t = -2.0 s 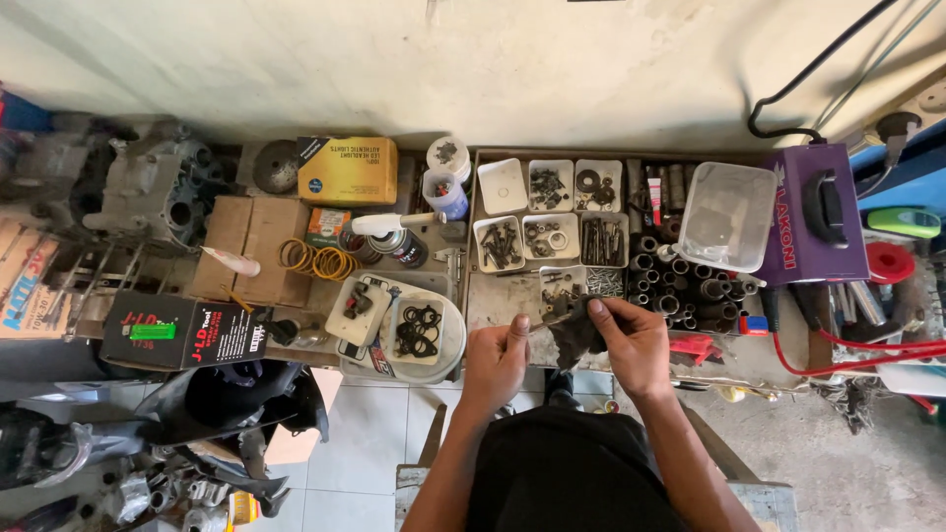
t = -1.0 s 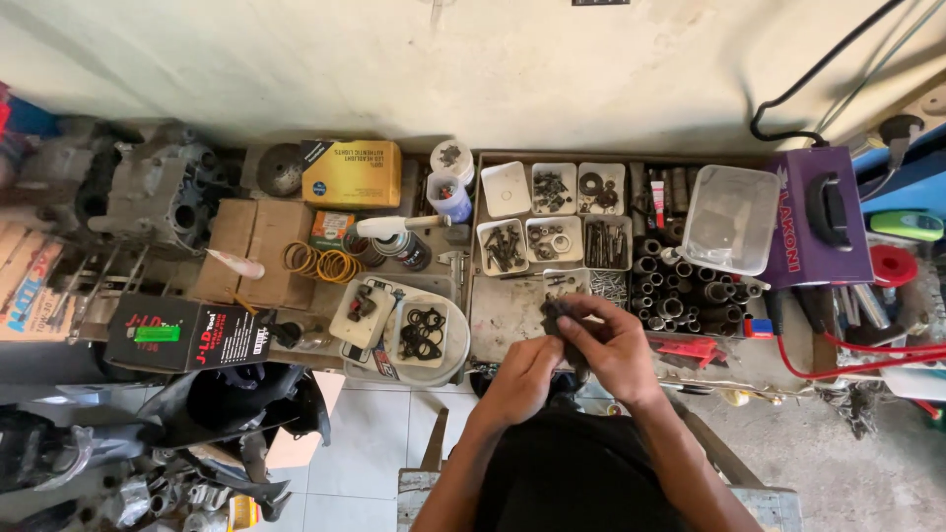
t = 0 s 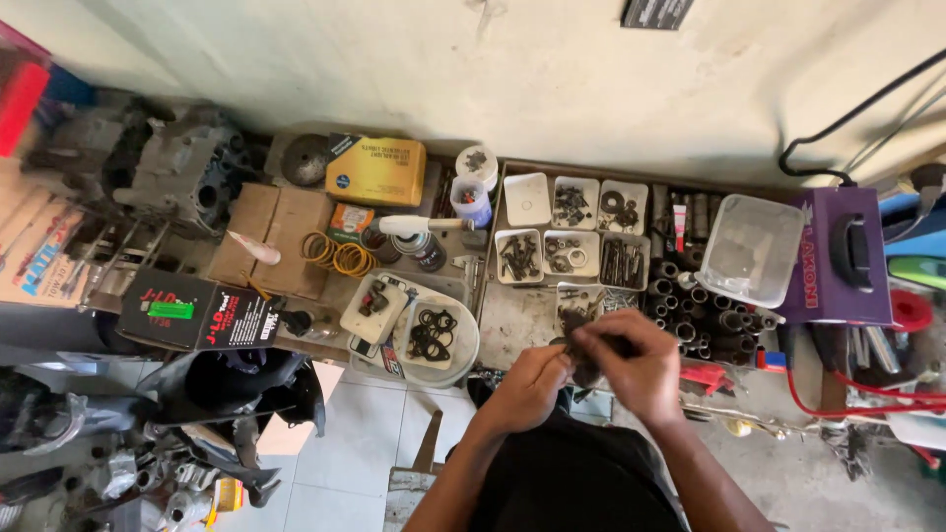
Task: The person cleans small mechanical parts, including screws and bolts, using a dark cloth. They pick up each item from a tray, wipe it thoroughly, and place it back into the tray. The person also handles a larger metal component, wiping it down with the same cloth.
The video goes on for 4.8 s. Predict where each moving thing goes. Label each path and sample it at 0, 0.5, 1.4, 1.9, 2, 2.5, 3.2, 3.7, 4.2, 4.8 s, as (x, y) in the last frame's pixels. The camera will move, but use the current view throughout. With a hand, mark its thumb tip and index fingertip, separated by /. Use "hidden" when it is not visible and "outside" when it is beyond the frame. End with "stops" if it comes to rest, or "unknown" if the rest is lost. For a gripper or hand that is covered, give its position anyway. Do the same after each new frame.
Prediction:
dark cloth: (585, 361) (604, 340) (604, 366) (601, 371) (601, 371) (605, 371) (596, 365) (592, 370) (589, 372) (562, 328)
long thin metal bolt: hidden (588, 332) (581, 332) (587, 333) (587, 334) (588, 339) (599, 340) (594, 344) (570, 359) (554, 349)
left hand: (566, 365)/(568, 386) (566, 371)/(571, 388) (559, 373)/(560, 395) (568, 374)/(579, 393) (570, 373)/(582, 390) (574, 372)/(582, 389) (576, 374)/(582, 366) (571, 368)/(580, 374) (555, 353)/(556, 385) (544, 349)/(552, 374)
right hand: (584, 340)/(590, 334) (637, 339)/(639, 326) (620, 339)/(617, 318) (616, 341)/(611, 328) (615, 341)/(610, 329) (617, 339)/(611, 330) (601, 349)/(597, 340) (602, 353)/(597, 347) (615, 343)/(609, 355) (566, 327)/(572, 314)

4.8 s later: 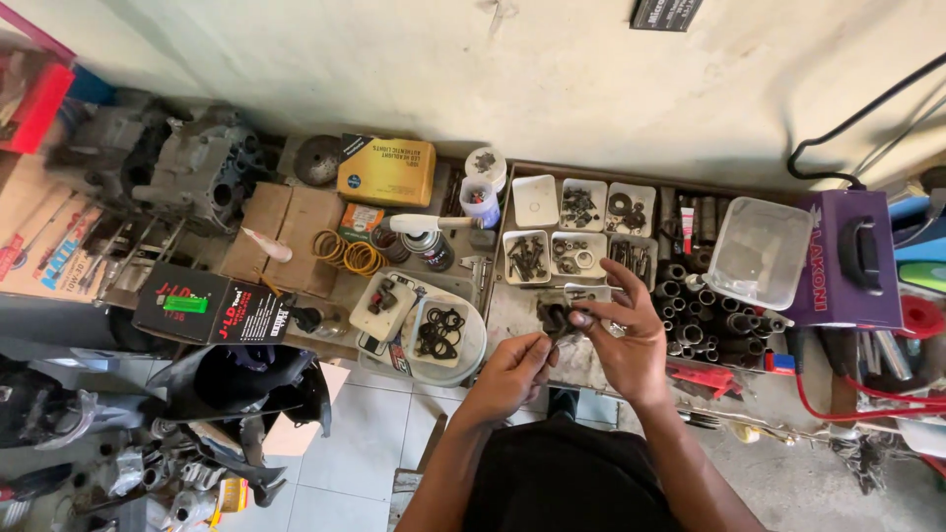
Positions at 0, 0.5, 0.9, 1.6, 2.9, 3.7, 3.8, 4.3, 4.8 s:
dark cloth: (562, 318) (535, 326) (530, 326) (548, 368) (542, 357) (563, 380) (580, 378) (541, 369) (545, 342)
long thin metal bolt: (554, 340) (551, 343) hidden hidden hidden (486, 311) (495, 310) (522, 329) (518, 328)
left hand: (544, 339)/(552, 364) (540, 348)/(547, 370) (542, 345)/(551, 368) (542, 335)/(543, 333) (539, 319)/(544, 323) (453, 295)/(465, 294) (463, 293)/(476, 293) (493, 307)/(506, 307) (491, 304)/(500, 315)
right hand: (565, 317)/(571, 303) (564, 316)/(551, 321) (558, 327)/(547, 330) (545, 342)/(542, 354) (545, 337)/(525, 351) (570, 349)/(562, 346) (588, 340)/(586, 329) (547, 358)/(546, 335) (552, 343)/(552, 328)

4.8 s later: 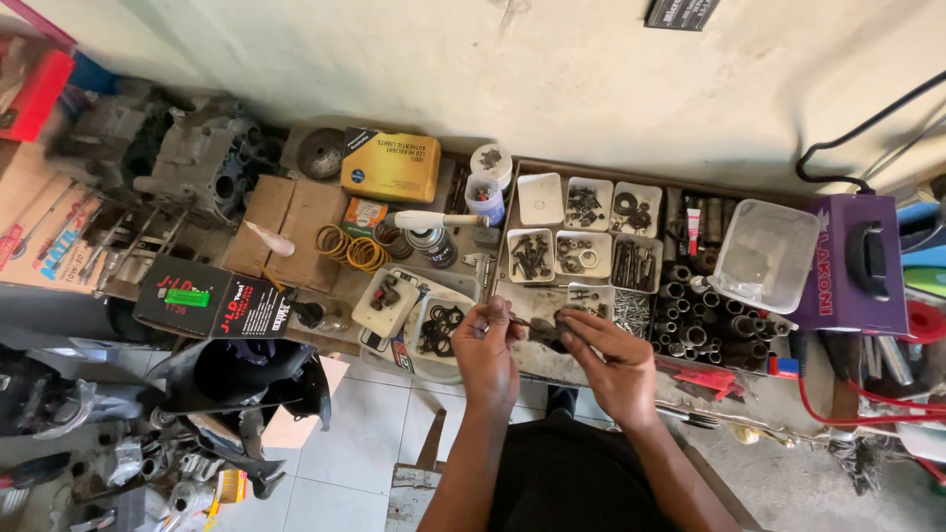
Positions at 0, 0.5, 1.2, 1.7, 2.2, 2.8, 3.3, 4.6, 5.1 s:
dark cloth: (553, 337) (542, 372) (581, 364) (558, 363) (706, 409) (771, 438) (746, 433) (763, 421) (766, 424)
long thin metal bolt: (525, 322) (529, 323) (554, 313) (545, 317) (592, 290) hidden hidden hidden hidden
left hand: (498, 297)/(506, 309) (493, 294)/(503, 310) (538, 304)/(537, 298) (528, 294)/(528, 290) (597, 265)/(592, 265) (620, 252)/(618, 249) (622, 245)/(626, 248) (616, 256)/(617, 261) (609, 261)/(612, 265)
right hand: (560, 338)/(560, 323) (550, 353)/(549, 345) (572, 343)/(583, 327) (561, 355)/(572, 337) (758, 401)/(736, 385) (844, 450)/(824, 429) (830, 443)/(819, 428) (842, 429)/(833, 414) (840, 429)/(831, 415)

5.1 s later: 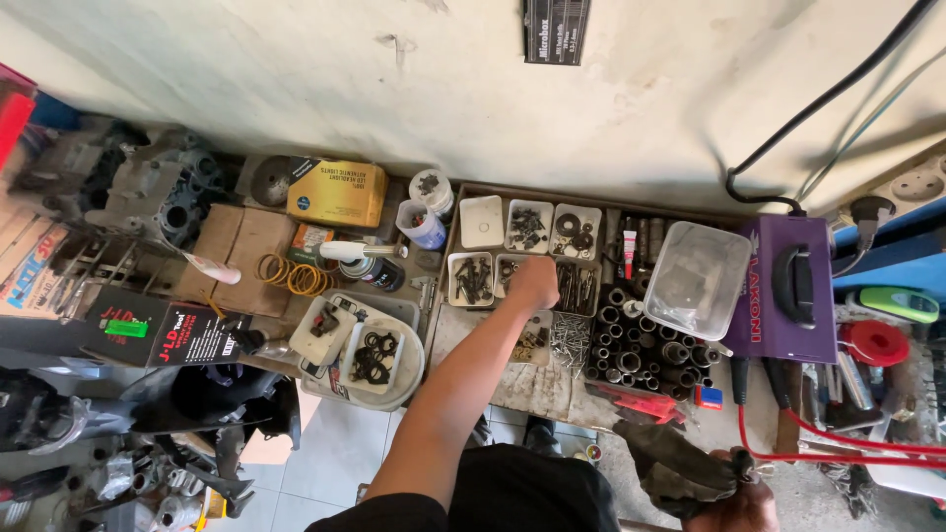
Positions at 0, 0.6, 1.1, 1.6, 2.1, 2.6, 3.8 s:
left hand: (538, 290)/(542, 294) (546, 292)/(547, 291) (546, 297)/(552, 302) (563, 304)/(562, 305) (574, 312)/(572, 314) (579, 310)/(574, 310) (575, 305)/(564, 307)

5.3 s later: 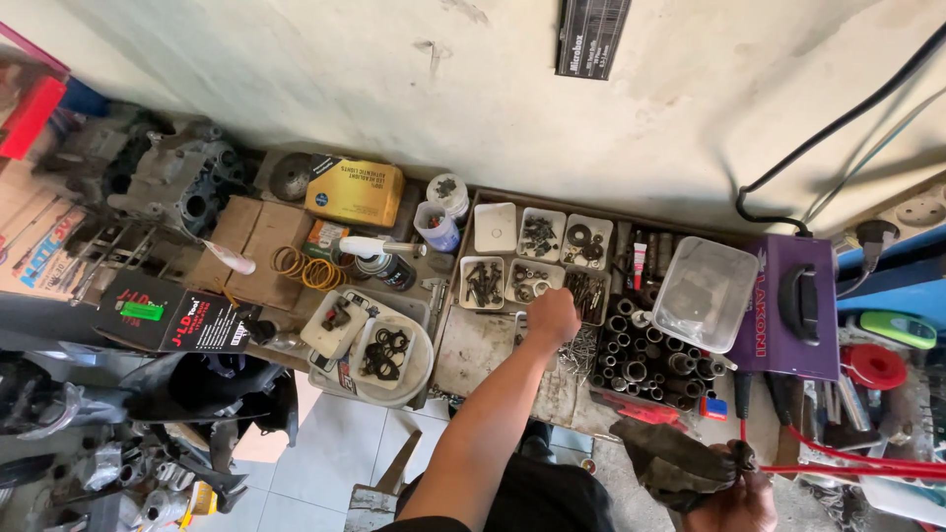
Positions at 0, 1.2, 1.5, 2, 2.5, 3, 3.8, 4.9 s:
dark cloth: (674, 461) (644, 455) (642, 465) (581, 411) (444, 373) (450, 400) (487, 404) (468, 411)
short metal bolt: hidden (494, 317) (492, 324) (482, 351) hidden hidden (468, 399) (447, 388)
left hand: (565, 313)/(562, 317) (493, 330)/(495, 320) (482, 341)/(482, 332) (474, 365)/(476, 355) (444, 385)/(443, 387) (441, 390)/(437, 396) (457, 404)/(457, 399) (441, 381)/(445, 374)
right hand: (751, 469)/(737, 449) (721, 459)/(710, 435) (710, 466)/(694, 442) (609, 398)/(599, 374) (447, 382)/(436, 364) (450, 387)/(446, 381) (496, 400)/(493, 393) (474, 400)/(468, 405)

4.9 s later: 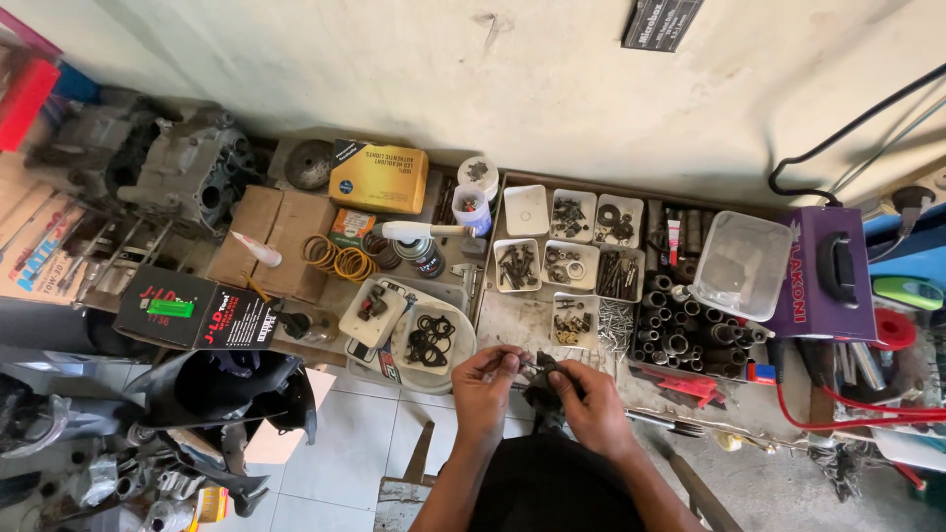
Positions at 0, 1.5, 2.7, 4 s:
dark cloth: (544, 389) (535, 386) (524, 405) (522, 394)
short metal bolt: (525, 366) (524, 368) (503, 366) (493, 369)
left hand: (518, 359)/(522, 352) (523, 362)/(510, 367) (512, 380)/(520, 358) (514, 367)/(499, 378)
right hand: (551, 377)/(543, 383) (541, 382)/(539, 376) (533, 392)/(528, 394) (529, 385)/(524, 384)

